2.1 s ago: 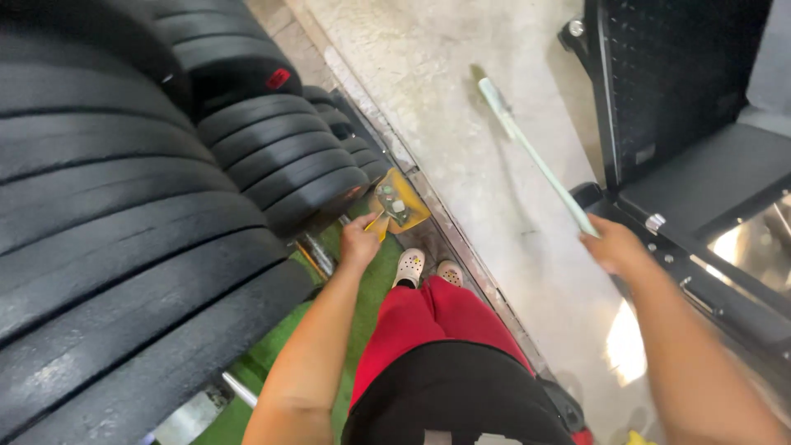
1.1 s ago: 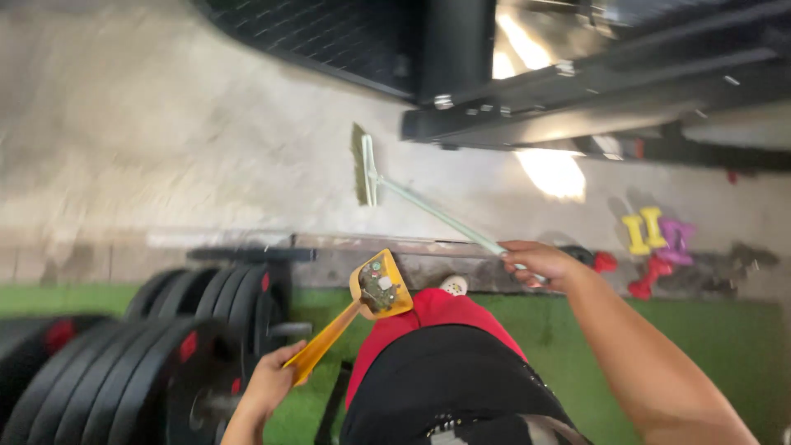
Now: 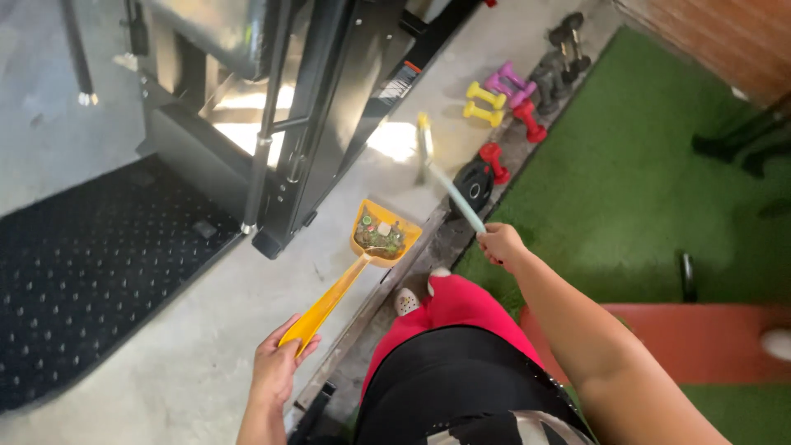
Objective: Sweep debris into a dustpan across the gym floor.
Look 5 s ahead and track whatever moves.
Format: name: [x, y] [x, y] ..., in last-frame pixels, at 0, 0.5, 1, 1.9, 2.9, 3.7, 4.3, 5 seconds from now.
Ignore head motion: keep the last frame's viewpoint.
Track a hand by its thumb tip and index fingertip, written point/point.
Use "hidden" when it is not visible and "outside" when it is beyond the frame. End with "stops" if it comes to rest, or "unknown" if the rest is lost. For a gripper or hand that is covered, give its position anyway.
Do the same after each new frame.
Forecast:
yellow long-handled dustpan: [365, 258] [423, 209] [581, 139] [738, 43] [737, 6] outside [718, 30] [689, 102]
pale green broom: [447, 185] [512, 166] [682, 147] outside outside outside outside [738, 77]
left hand: [298, 340]/[299, 317] [336, 266]/[340, 248] [495, 163]/[494, 151] [684, 35]/[675, 35] [727, 21]/[718, 18] [759, 15]/[742, 15] [727, 72]/[709, 65] [707, 130]/[689, 125]
right hand: [477, 238]/[474, 237] [538, 234]/[531, 229] [679, 202]/[669, 202] outside outside outside outside outside

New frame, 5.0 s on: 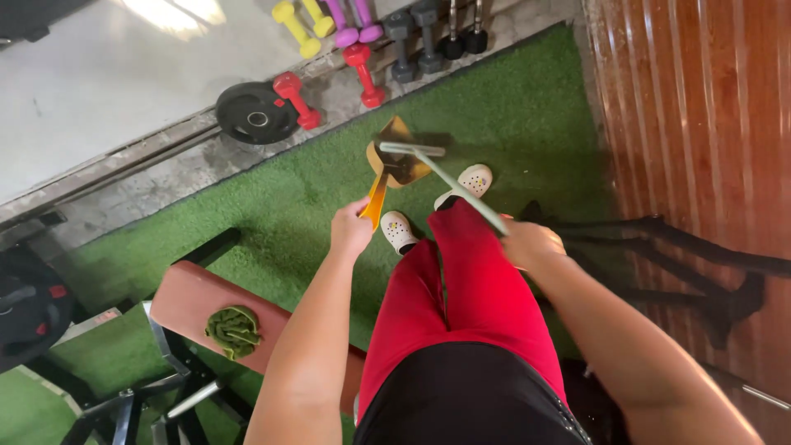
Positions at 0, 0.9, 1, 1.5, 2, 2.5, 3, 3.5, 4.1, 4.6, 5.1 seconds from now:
yellow long-handled dustpan: [384, 174] [370, 186] [369, 186] [370, 189] [405, 203] [444, 198] [461, 200] [500, 198] [510, 199] [508, 203] [507, 205]
pale green broom: [451, 182] [480, 177] [524, 163] [424, 199] [617, 168] [540, 205] [557, 192] [666, 184] [588, 200] [540, 214] [611, 188]
left hand: [365, 217]/[366, 199] [374, 217]/[376, 199] [374, 220]/[374, 200] [365, 223]/[368, 201] [384, 255]/[390, 235] [441, 248]/[441, 229] [460, 236]/[459, 220] [488, 243]/[492, 222] [517, 240]/[520, 221] stops
right hand: [515, 250]/[514, 215] [542, 260]/[551, 238] [570, 240]/[581, 223] [474, 263]/[476, 250] [643, 227]/[652, 230] [622, 268]/[618, 252] [615, 257]/[613, 245] [724, 282]/[723, 277] [647, 299]/[644, 271] [592, 294]/[587, 270] [619, 258]/[618, 245]

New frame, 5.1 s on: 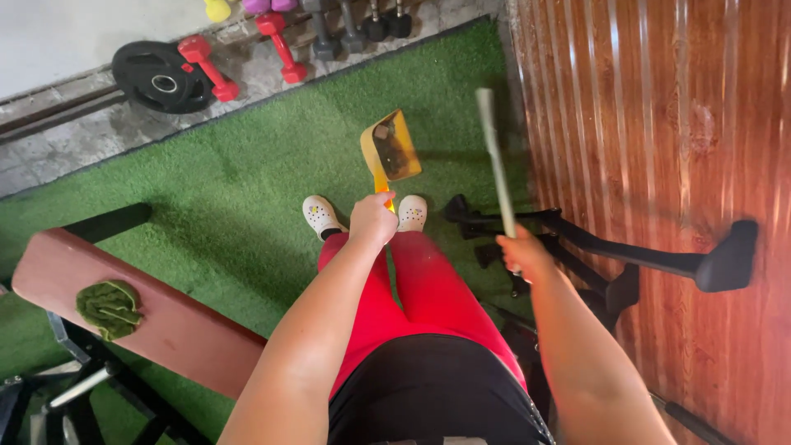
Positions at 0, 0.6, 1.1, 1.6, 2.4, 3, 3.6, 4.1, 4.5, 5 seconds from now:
yellow long-handled dustpan: [379, 172] [378, 171] [378, 173] [378, 175] [376, 175] [375, 175] [357, 178] [301, 210] [291, 212] [268, 219]
pale green broom: [497, 167] [514, 183] [502, 170] [447, 184] [471, 186] [487, 178] [468, 139] [402, 143] [354, 162] [310, 193]
left hand: [386, 211]/[393, 193] [389, 210]/[394, 192] [382, 207]/[388, 191] [382, 209]/[387, 192] [378, 212]/[383, 193] [378, 210]/[381, 193] [333, 236]/[337, 217] [302, 272]/[297, 254] [295, 279]/[288, 261] [272, 280]/[270, 264]
right hand: [500, 238]/[503, 226] [527, 254]/[529, 259] [540, 254]/[539, 235] [494, 262]/[490, 242] [496, 272]/[495, 267] [510, 258]/[509, 253] [541, 228]/[533, 204] [429, 203]/[426, 195] [432, 220]/[428, 194] [357, 239]/[356, 221]

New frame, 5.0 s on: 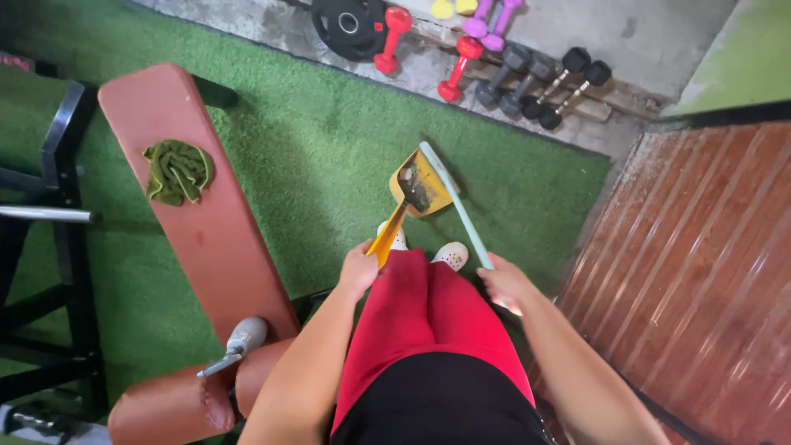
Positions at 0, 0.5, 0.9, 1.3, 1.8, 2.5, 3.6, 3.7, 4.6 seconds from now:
yellow long-handled dustpan: [404, 204] [347, 204] [337, 203] [328, 204] [313, 228] [308, 232] [286, 249] [282, 252] [264, 252]
pale green broom: [460, 210] [436, 171] [405, 152] [373, 169] [329, 115] [349, 132] [320, 220] [311, 216] [293, 174]
left hand: [374, 255]/[374, 239] [334, 263]/[331, 245] [312, 269]/[310, 252] [309, 262]/[307, 248] [310, 302]/[304, 287] [300, 290]/[297, 278] [284, 301]/[282, 290] [282, 301]/[282, 288] [274, 286]/[272, 281]
right hand: [480, 273]/[478, 255] [456, 227]/[459, 211] [452, 204]/[452, 185] [401, 222]/[398, 199] [366, 160]/[368, 139] [388, 185]/[389, 157] [367, 223]/[354, 210] [364, 219]/[358, 206] [338, 141]/[328, 136]

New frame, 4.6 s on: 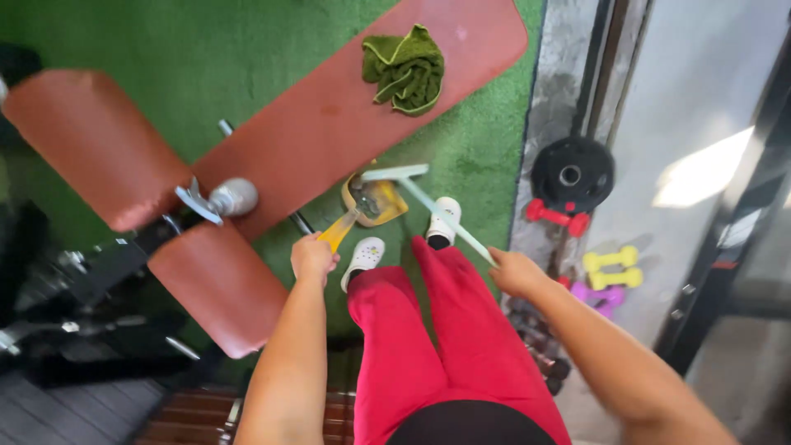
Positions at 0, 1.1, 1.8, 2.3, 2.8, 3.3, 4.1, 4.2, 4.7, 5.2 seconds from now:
yellow long-handled dustpan: [353, 215] [337, 224] [332, 227] [325, 268] [298, 285] [291, 295] [299, 306] [298, 314] [300, 365] [287, 386]
pale green broom: [441, 214] [462, 145] [433, 188] [434, 174] [390, 235] [356, 216] [374, 255] [379, 263] [369, 215] [322, 332]
left hand: [324, 246]/[324, 232] [325, 245]/[323, 236] [328, 241]/[325, 231] [323, 351]/[318, 332] [303, 322]/[300, 307] [302, 318]/[301, 306] [302, 319]/[306, 309] [308, 340]/[309, 326] [318, 424]/[315, 404] [316, 434]/[310, 416]
right hand: [492, 270]/[491, 248] [495, 193]/[495, 171] [479, 234]/[477, 207] [494, 203]/[484, 177] [445, 258]/[433, 236] [405, 249]/[396, 229] [420, 270]/[405, 251] [433, 288]/[426, 266] [410, 242]/[409, 217] [383, 353]/[368, 330]

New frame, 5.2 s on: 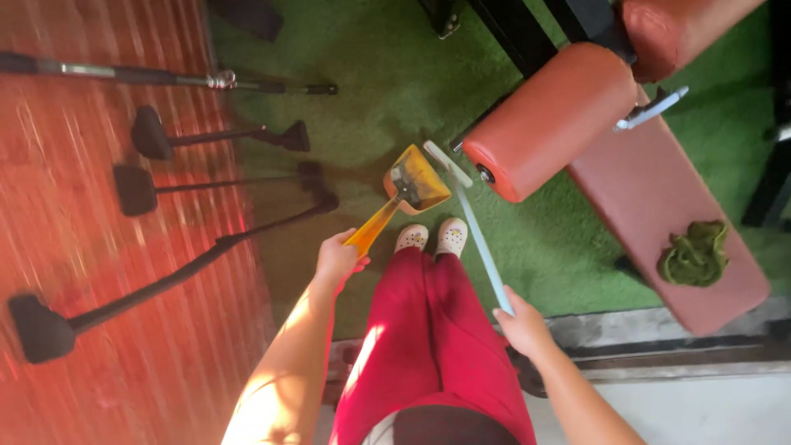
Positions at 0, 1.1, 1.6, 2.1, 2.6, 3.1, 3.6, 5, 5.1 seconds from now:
yellow long-handled dustpan: [399, 198] [295, 85] [283, 79] [278, 78] [294, 89] [316, 137] [405, 131] outside outside
pale green broom: [476, 231] outside outside [372, 78] [369, 124] [432, 128] [747, 265] outside outside
left hand: [354, 247]/[358, 228] [290, 129]/[288, 118] [308, 108]/[306, 101] [296, 113]/[297, 107] [291, 138]/[288, 124] [243, 221]/[250, 197] outside/[20, 276] outside outside
right hand: [496, 310]/[506, 286] [401, 27]/[404, 9] [442, 36]/[441, 17] [432, 121]/[432, 111] [392, 165]/[395, 154] [508, 233]/[506, 198] outside outside outside

